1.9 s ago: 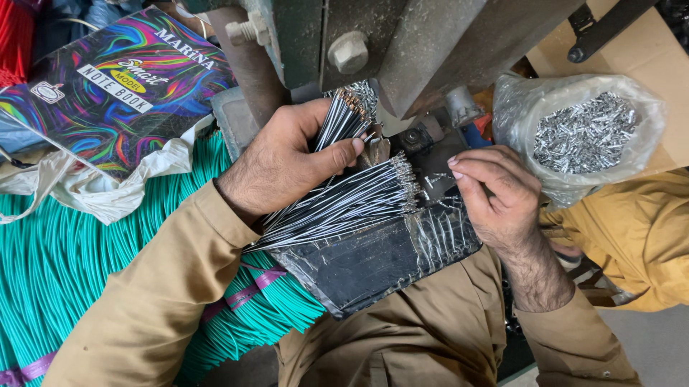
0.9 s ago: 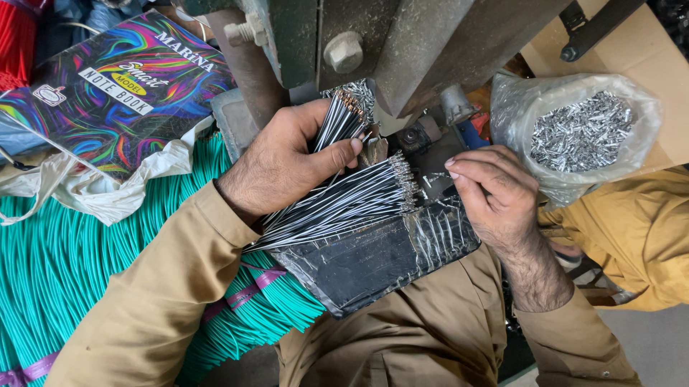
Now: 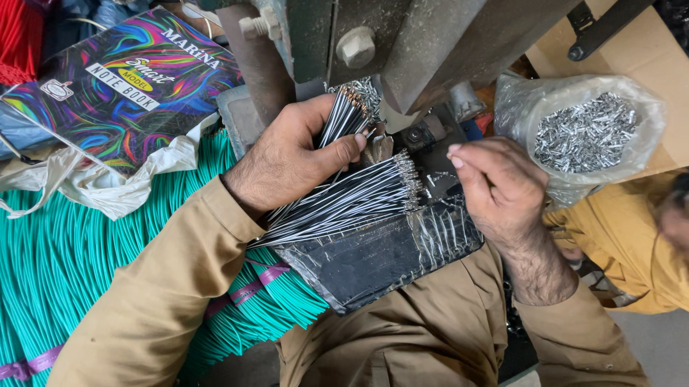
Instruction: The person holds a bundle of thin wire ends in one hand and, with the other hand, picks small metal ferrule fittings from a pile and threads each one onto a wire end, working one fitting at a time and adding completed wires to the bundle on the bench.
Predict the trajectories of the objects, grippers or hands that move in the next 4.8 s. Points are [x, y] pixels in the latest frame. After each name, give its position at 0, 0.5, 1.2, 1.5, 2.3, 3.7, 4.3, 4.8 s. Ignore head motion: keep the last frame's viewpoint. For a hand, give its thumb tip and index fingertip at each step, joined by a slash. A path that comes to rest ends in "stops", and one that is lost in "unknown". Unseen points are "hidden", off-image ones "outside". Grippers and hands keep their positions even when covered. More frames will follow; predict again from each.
right hand: [459, 156]/[460, 149] [409, 133]/[406, 126] [400, 134]/[401, 131] [401, 134]/[400, 128] [395, 137]/[395, 132] [444, 142]/[443, 131] [402, 139]/[401, 130] [400, 141]/[400, 131]

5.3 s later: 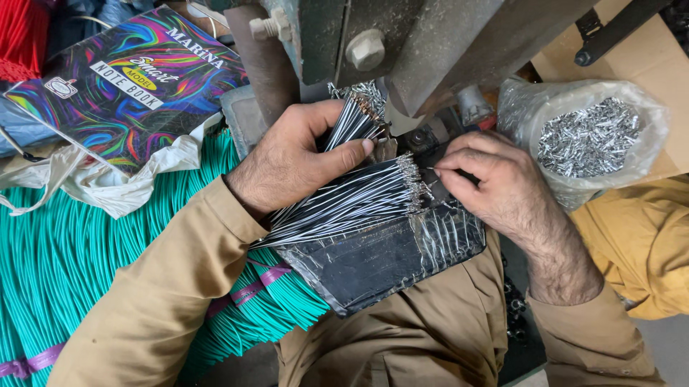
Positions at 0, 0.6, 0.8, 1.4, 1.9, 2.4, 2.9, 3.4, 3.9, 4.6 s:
left hand: [371, 151]/[369, 145] [369, 146]/[369, 138] [368, 147]/[366, 142] [374, 166]/[374, 146] [372, 151]/[370, 139] [364, 147]/[366, 136] [370, 163]/[371, 148] [372, 154]/[375, 140] [373, 149]/[370, 141] [368, 147]/[365, 142]
right hand: [441, 171]/[441, 162] [418, 140]/[418, 133] [407, 138]/[405, 128] [429, 166]/[426, 156] [440, 146]/[436, 137] [405, 137]/[403, 125] [425, 162]/[418, 150] [438, 190]/[436, 177] [430, 140]/[426, 133] [406, 139]/[407, 133]

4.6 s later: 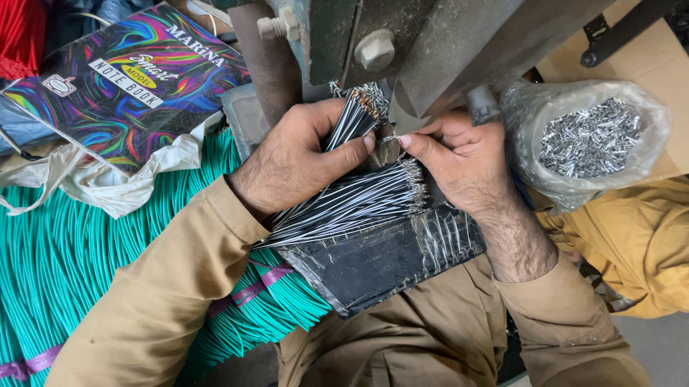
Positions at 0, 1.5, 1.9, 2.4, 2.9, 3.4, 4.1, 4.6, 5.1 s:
left hand: [370, 147]/[367, 141] [367, 148]/[365, 139] [377, 162]/[377, 145] [374, 152]/[369, 143] [374, 150]/[369, 140] [373, 146]/[372, 139] [366, 150]/[366, 141] [377, 163]/[378, 144] [375, 152]/[375, 143]
right hand: [407, 139]/[409, 132] [407, 141]/[410, 136] [447, 176]/[439, 166] [457, 194]/[459, 182] [463, 187]/[462, 174] [454, 155]/[445, 143] [406, 139]/[407, 126] [458, 191]/[453, 177] [463, 172]/[465, 164]

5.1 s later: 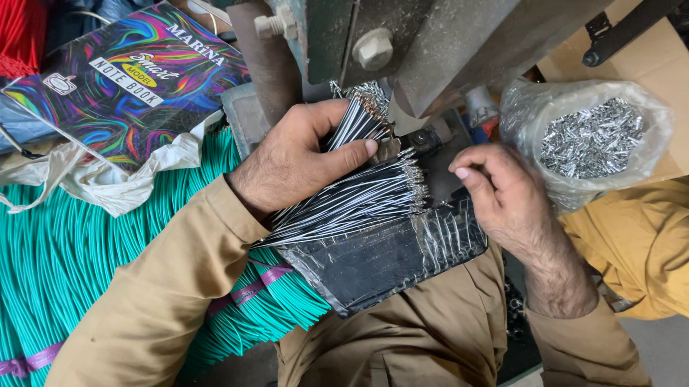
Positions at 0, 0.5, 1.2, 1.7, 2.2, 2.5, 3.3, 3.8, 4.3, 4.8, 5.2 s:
bundle of black-and-white wires with bare copper ends: [355, 127] [356, 125] [355, 124] [361, 134] [357, 126] [356, 128] [354, 123] [354, 123] [371, 190] [364, 171] [349, 136]
bundle of black-and-white wires with metal ferrules: [352, 200] [352, 200] [352, 200] [352, 200] [352, 200] [352, 200] [352, 200] [352, 200] [360, 220] [344, 230] [344, 230]
left hand: [375, 151]/[375, 143] [378, 151]/[374, 138] [372, 148]/[368, 141] [380, 166]/[379, 146] [376, 150]/[378, 140] [373, 150]/[377, 141] [368, 146]/[368, 136] [369, 146]/[369, 135] [381, 199]/[381, 173] [395, 188]/[387, 174] [382, 158]/[375, 149]
right hand: [464, 172]/[466, 164] [436, 139]/[434, 131] [408, 140]/[411, 131] [476, 180]/[474, 165] [476, 189]/[480, 172] [470, 196]/[472, 183] [410, 137]/[408, 127] [408, 147]/[407, 138] [452, 209]/[450, 198] [455, 175]/[455, 169] [414, 146]/[415, 137]

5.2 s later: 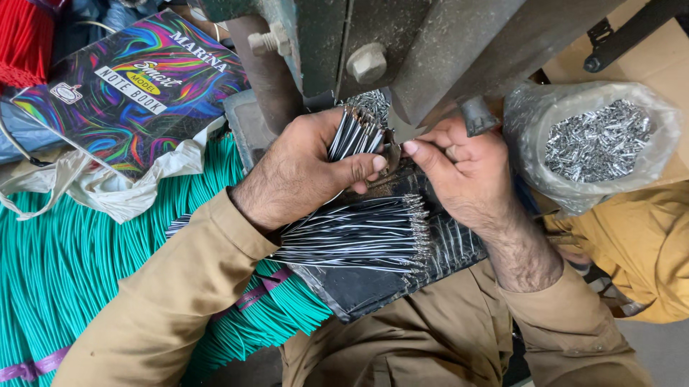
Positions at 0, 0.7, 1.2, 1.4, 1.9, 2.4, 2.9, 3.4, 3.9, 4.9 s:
pinch of small metal ferrules: hidden hidden hidden hidden hidden [589, 142] [476, 194] [449, 200] stops
left hand: [384, 162]/[377, 153] [375, 165]/[376, 150] [373, 160]/[373, 152] [373, 157]/[373, 152] [375, 161]/[375, 142] [368, 173]/[381, 156] [373, 173]/[377, 162] [375, 172]/[380, 165] [374, 167]/[379, 153] [372, 151]/[369, 154]
right hand: [416, 149]/[418, 141] [410, 143]/[407, 134] [409, 144]/[414, 138] [405, 144]/[404, 138] [565, 137]/[567, 124] [593, 135]/[591, 134] [479, 193]/[470, 184] [482, 188]/[476, 179] [471, 191]/[473, 177] [409, 145]/[406, 138]

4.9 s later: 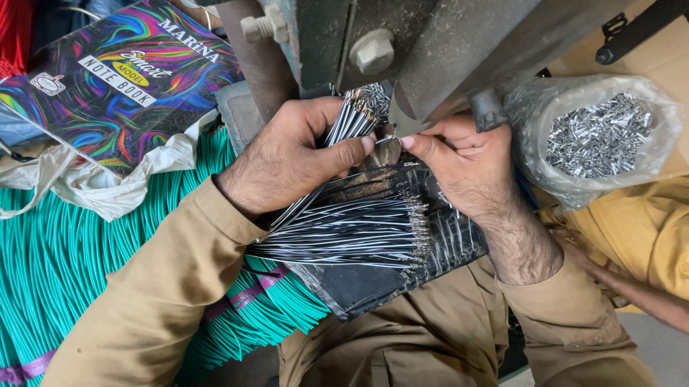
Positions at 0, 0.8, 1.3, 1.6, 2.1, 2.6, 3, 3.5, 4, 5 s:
right hand: [408, 140]/[405, 132] [408, 140]/[406, 130] [409, 139]/[405, 132] [409, 139]/[409, 134] [430, 157]/[425, 148] [455, 182]/[452, 166] [457, 179]/[454, 167] [455, 183]/[456, 173] [460, 141]/[463, 135] [411, 145]/[412, 137]

